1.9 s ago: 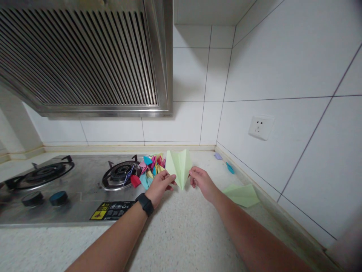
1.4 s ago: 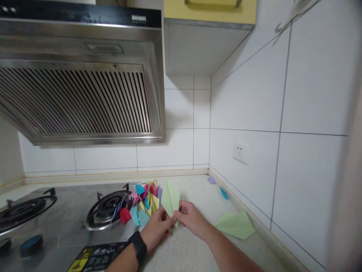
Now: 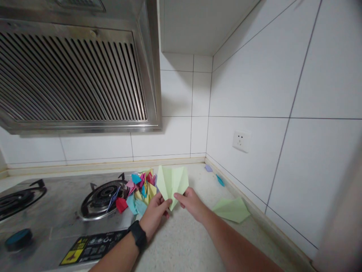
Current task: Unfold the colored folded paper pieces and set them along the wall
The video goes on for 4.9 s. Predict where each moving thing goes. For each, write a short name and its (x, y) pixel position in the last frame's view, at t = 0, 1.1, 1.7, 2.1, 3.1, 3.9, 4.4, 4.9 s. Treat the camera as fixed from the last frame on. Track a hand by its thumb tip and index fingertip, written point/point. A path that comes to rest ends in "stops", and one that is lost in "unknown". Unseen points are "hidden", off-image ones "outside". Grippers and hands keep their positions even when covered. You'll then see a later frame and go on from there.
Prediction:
light green paper airplane: (172, 184) (177, 187) (174, 188) (177, 183) (176, 183) (173, 188) (189, 173) (188, 175)
left hand: (173, 199)/(173, 194) (165, 192)/(162, 194) (162, 191)/(161, 191) (154, 184)/(159, 193) (161, 190)/(161, 183) (158, 187)/(160, 190) (156, 185)/(164, 195) (157, 187)/(164, 195)
right hand: (174, 194)/(176, 198) (198, 173)/(191, 174) (185, 194)/(183, 187) (185, 193)/(185, 185) (186, 182)/(187, 188) (186, 184)/(183, 182) (191, 179)/(189, 181) (193, 178)/(190, 179)

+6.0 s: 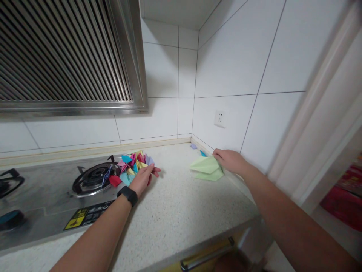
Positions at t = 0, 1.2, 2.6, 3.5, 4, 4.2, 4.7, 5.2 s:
light green paper airplane: (205, 165) (203, 175) (212, 171) stops
small yellow folded paper: hidden hidden hidden (146, 160) (164, 173) (163, 173) (165, 169) (166, 171)
left hand: (154, 164)/(159, 171) (166, 177)/(166, 185) (141, 169)/(141, 171) (144, 164)/(145, 164) (161, 176)/(162, 177) (161, 176)/(162, 176) (155, 165)/(156, 161) (163, 170)/(164, 172)
right hand: (215, 156)/(215, 158) (207, 167)/(204, 170) (170, 177)/(168, 178) (170, 174)/(168, 176) (167, 175)/(166, 174) (167, 177)/(165, 174) (166, 168)/(167, 169) (167, 171)/(167, 172)

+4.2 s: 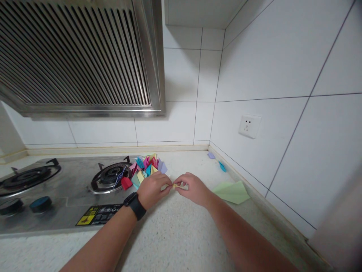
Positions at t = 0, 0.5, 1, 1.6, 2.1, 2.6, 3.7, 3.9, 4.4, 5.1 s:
small yellow folded paper: (174, 185) (176, 180) (176, 183) (177, 187) (179, 186) (178, 187) (179, 177) (179, 180) (174, 177) (174, 178)
left hand: (171, 187)/(172, 188) (166, 175)/(167, 170) (174, 181)/(174, 183) (176, 186)/(175, 187) (177, 185)/(176, 187) (177, 187)/(176, 188) (173, 183)/(171, 183) (170, 183)/(169, 183) (167, 180)/(167, 180) (166, 176)/(166, 176)
right hand: (177, 189)/(175, 186) (177, 180)/(178, 181) (178, 183)/(178, 185) (178, 189)/(176, 190) (179, 186)/(177, 188) (180, 189)/(178, 189) (180, 181)/(179, 180) (181, 181)/(179, 175) (183, 177)/(180, 178) (185, 180)/(182, 179)

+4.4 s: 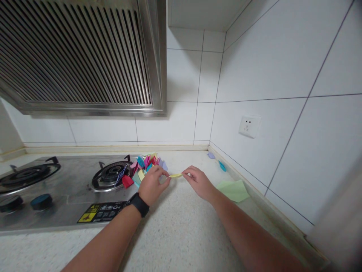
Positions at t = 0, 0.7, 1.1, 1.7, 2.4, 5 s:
small yellow folded paper: (176, 175) (175, 176) (175, 176) (200, 162) (218, 163) (221, 165)
left hand: (169, 178)/(168, 178) (168, 174)/(167, 174) (168, 173)/(167, 175) (171, 181)/(171, 178) (175, 195)/(177, 199) unknown
right hand: (185, 175)/(181, 175) (186, 178)/(184, 177) (187, 178)/(184, 179) (202, 178)/(202, 168) (213, 171)/(222, 174) (189, 187)/(183, 171)

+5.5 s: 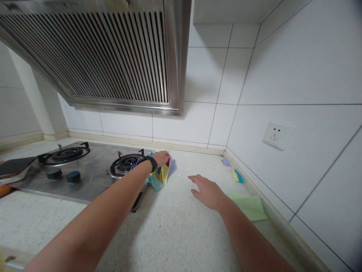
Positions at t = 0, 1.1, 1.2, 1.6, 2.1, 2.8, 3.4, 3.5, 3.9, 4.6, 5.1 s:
small pink folded paper: hidden (184, 175) (185, 176) (189, 180) (190, 180) (191, 183) (192, 180) (192, 181) (192, 179) (191, 179) (189, 182)
left hand: (166, 158)/(169, 158) (184, 173)/(183, 173) (183, 173)/(181, 174) (186, 180)/(186, 179) (187, 181)/(186, 185) (188, 185)/(184, 191) (186, 181)/(184, 187) (186, 181)/(185, 187) (185, 179)/(184, 185) (186, 180)/(185, 184) (187, 183)/(187, 187)
right hand: (194, 190)/(189, 178) (188, 182)/(187, 180) (187, 182)/(187, 180) (192, 177)/(191, 176) (190, 177)/(190, 183) (191, 179)/(192, 185) (194, 177)/(194, 183) (194, 177)/(194, 183) (195, 176)/(195, 182) (195, 176)/(195, 181) (193, 180)/(193, 184)

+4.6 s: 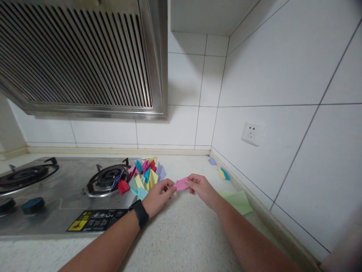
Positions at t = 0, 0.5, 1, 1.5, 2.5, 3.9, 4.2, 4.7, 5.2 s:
small pink folded paper: (182, 184) (180, 187) (180, 188) (179, 189) (180, 188) (178, 184) (177, 185) (178, 175) (190, 172)
left hand: (176, 187)/(176, 190) (178, 189)/(178, 193) (178, 188)/(177, 193) (179, 190)/(179, 189) (178, 189)/(178, 191) (173, 184)/(172, 190) (171, 182)/(170, 189) (166, 176)/(171, 181) (178, 200)/(182, 202)
right hand: (185, 181)/(186, 185) (183, 185)/(184, 188) (183, 185)/(184, 190) (182, 186)/(185, 190) (183, 184)/(184, 188) (186, 189)/(184, 186) (185, 196)/(180, 193) (185, 194)/(180, 184) (193, 185)/(192, 177)

